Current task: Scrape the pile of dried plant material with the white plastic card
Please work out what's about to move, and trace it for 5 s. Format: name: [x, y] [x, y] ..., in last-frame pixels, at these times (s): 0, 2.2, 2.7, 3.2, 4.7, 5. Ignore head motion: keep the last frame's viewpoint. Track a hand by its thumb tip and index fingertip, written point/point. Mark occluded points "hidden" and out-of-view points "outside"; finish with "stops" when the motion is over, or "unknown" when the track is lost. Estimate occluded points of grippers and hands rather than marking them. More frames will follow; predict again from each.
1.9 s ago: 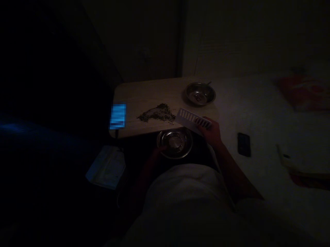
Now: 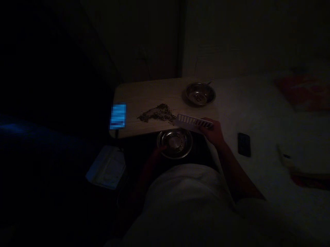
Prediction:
white slotted plastic card: [194, 124] [197, 116] [198, 116] [197, 121] [203, 118] [212, 115]
right hand: [197, 127]/[197, 124] [201, 118]/[202, 115] [202, 119]/[205, 116] [201, 121]/[203, 121] [208, 119]/[210, 118] [217, 116]/[220, 116]

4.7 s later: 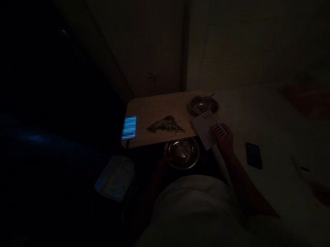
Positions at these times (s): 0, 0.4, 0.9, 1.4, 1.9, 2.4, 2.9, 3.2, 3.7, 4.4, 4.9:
white slotted plastic card: [208, 129] [217, 126] [205, 130] [204, 127] [205, 126] [206, 127] [204, 129] stops
left hand: [172, 158]/[173, 151] [172, 158]/[173, 153] [173, 158]/[172, 154] [174, 159]/[174, 155] [173, 159]/[175, 158] [173, 159]/[174, 158] [173, 162]/[173, 155] [173, 161]/[175, 156] [172, 162]/[174, 155] [173, 162]/[174, 159] [172, 160]/[172, 158]
right hand: [213, 130]/[215, 129] [222, 127]/[224, 127] [210, 130]/[211, 128] [208, 127]/[209, 124] [209, 126]/[212, 125] [210, 127]/[213, 125] [207, 129]/[209, 126] [206, 130]/[207, 127] [206, 130]/[208, 127] [207, 130]/[209, 127] [209, 129]/[211, 128]

